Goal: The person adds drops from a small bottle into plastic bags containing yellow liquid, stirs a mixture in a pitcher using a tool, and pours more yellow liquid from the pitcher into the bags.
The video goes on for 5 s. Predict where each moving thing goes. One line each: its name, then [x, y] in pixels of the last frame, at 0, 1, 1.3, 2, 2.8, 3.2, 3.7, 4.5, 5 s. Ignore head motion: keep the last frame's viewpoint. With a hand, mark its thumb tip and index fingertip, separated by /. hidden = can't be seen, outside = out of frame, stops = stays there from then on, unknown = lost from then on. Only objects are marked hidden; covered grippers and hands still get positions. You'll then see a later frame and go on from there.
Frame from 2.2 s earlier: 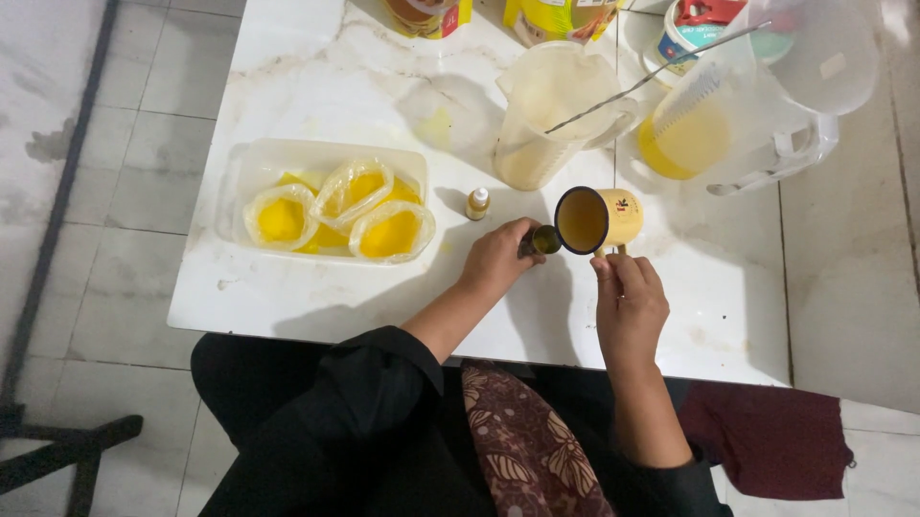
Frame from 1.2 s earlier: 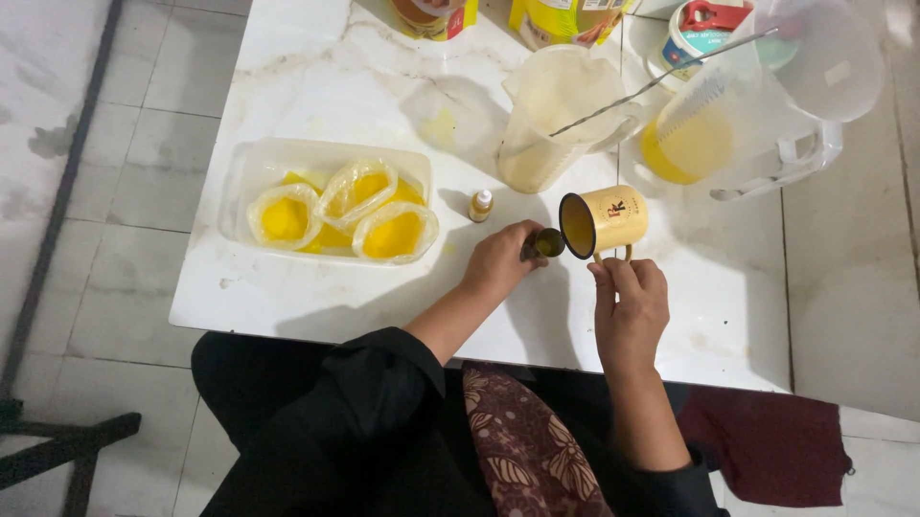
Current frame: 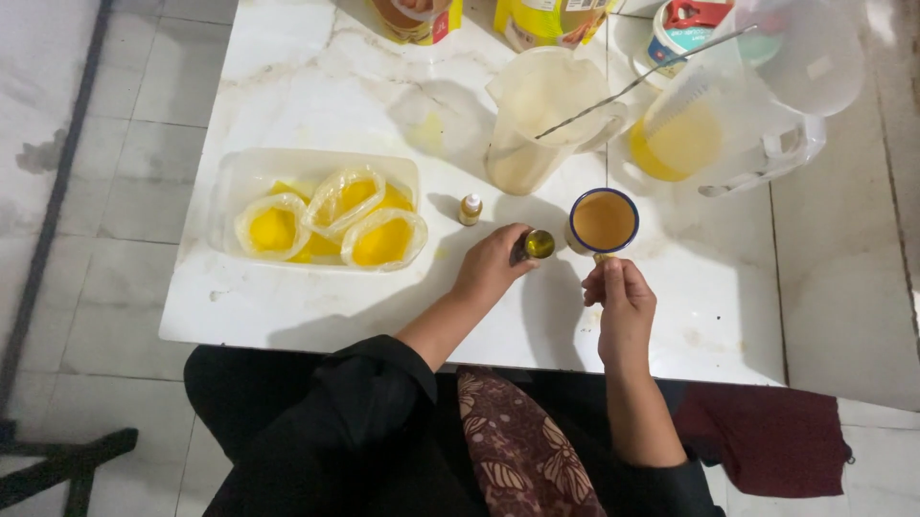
steel jigger measuring cup: [535, 246] [535, 248] [535, 248] [529, 242] [346, 174] [348, 174] [343, 181] stops
clear plastic bag of yellow liquid: [345, 200] [345, 200] [345, 200] [345, 198] [326, 200] stops
left hand: [536, 264]/[531, 230] [421, 280]/[421, 274] [312, 219]/[312, 211] [324, 204]/[312, 191] [307, 200]/[301, 193] [306, 194]/[300, 189] [306, 194]/[320, 188] [304, 194]/[315, 179] [304, 197]/[311, 179]
right hand: [614, 261]/[591, 274] [554, 280]/[566, 262] [520, 266]/[550, 237] [511, 256]/[535, 228] [339, 198]/[349, 164] [350, 201]/[355, 168] [357, 202]/[346, 170] stops

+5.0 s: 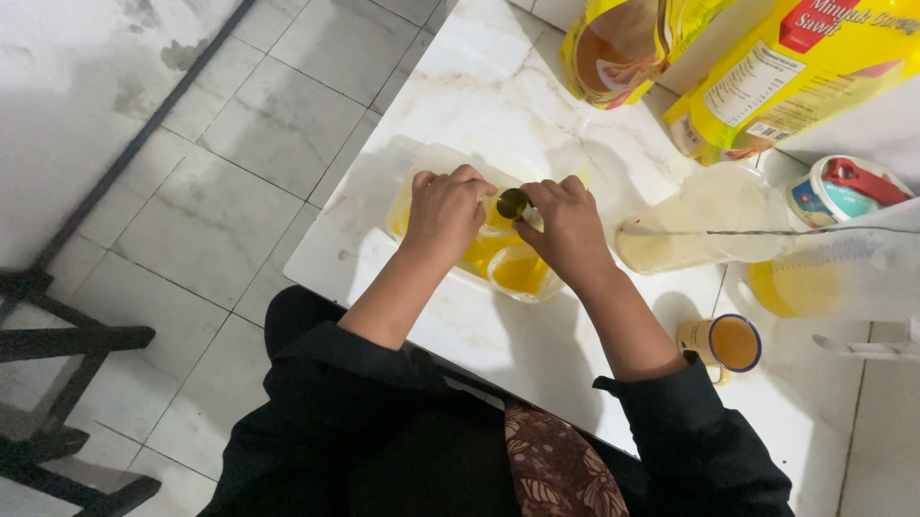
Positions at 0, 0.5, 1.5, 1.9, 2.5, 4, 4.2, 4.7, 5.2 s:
steel jigger measuring cup: [513, 205] [523, 198] [535, 202] [540, 198] [541, 203] [551, 205] stops
right hand: [522, 226]/[522, 199] [522, 221]/[525, 191] [535, 227]/[537, 193] [538, 224]/[544, 189] [547, 228]/[546, 192] [552, 225]/[551, 191] stops

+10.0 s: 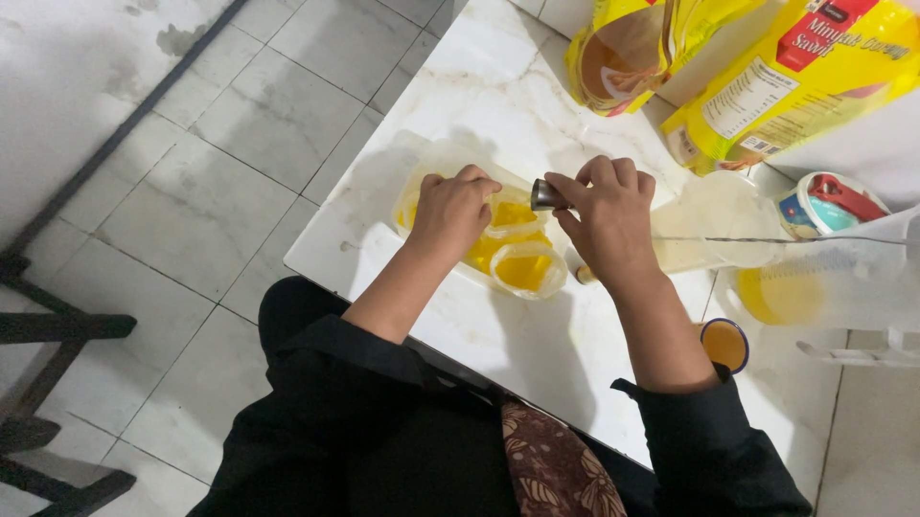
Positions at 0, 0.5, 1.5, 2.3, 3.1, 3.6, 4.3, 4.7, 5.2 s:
steel jigger measuring cup: [552, 195] [551, 193] [652, 332] [642, 337] stops
long twisted metal bar spoon: [795, 240] [795, 240] [795, 240] [795, 240] [795, 240] [796, 226] outside outside outside
left hand: [483, 209]/[494, 190] [486, 205]/[496, 189] [634, 339]/[660, 322] [647, 363]/[656, 318] [588, 372]/[607, 337] [533, 372]/[541, 333] [541, 368]/[543, 327] [524, 362]/[527, 322] [528, 362]/[531, 321]
right hand: [565, 215]/[555, 182] [569, 212]/[559, 181] [636, 342]/[664, 328] [736, 393]/[746, 387] [878, 387]/[871, 376] [903, 201]/[838, 228] outside outside outside

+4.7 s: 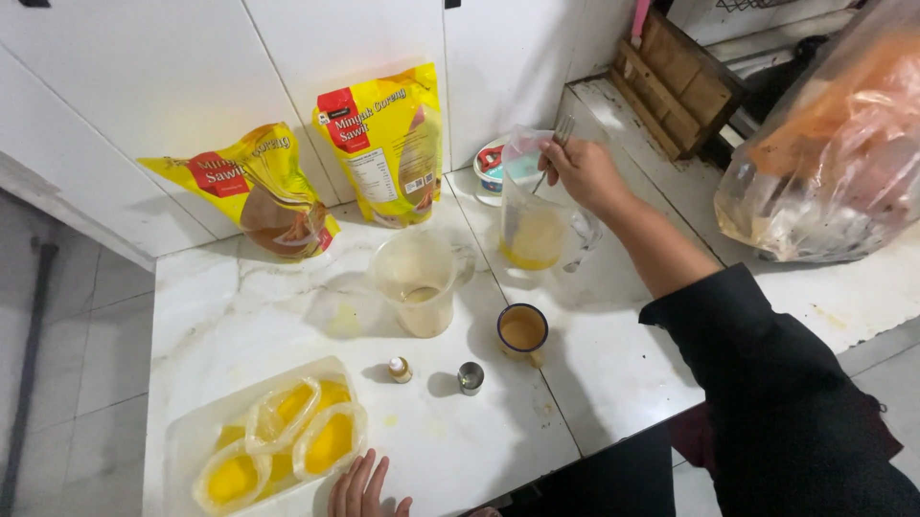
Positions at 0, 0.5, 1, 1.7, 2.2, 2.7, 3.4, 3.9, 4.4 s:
long twisted metal bar spoon: [545, 172] [560, 180] [566, 185] [557, 188] [566, 187] [562, 186] [568, 187] [549, 188] [534, 188]
right hand: [546, 142]/[546, 176] [556, 133]/[557, 176] [565, 133]/[566, 175] [561, 137]/[559, 179] [565, 136]/[566, 176] [559, 134]/[562, 171] [565, 140]/[568, 180] [553, 138]/[555, 174] [544, 143]/[543, 178]

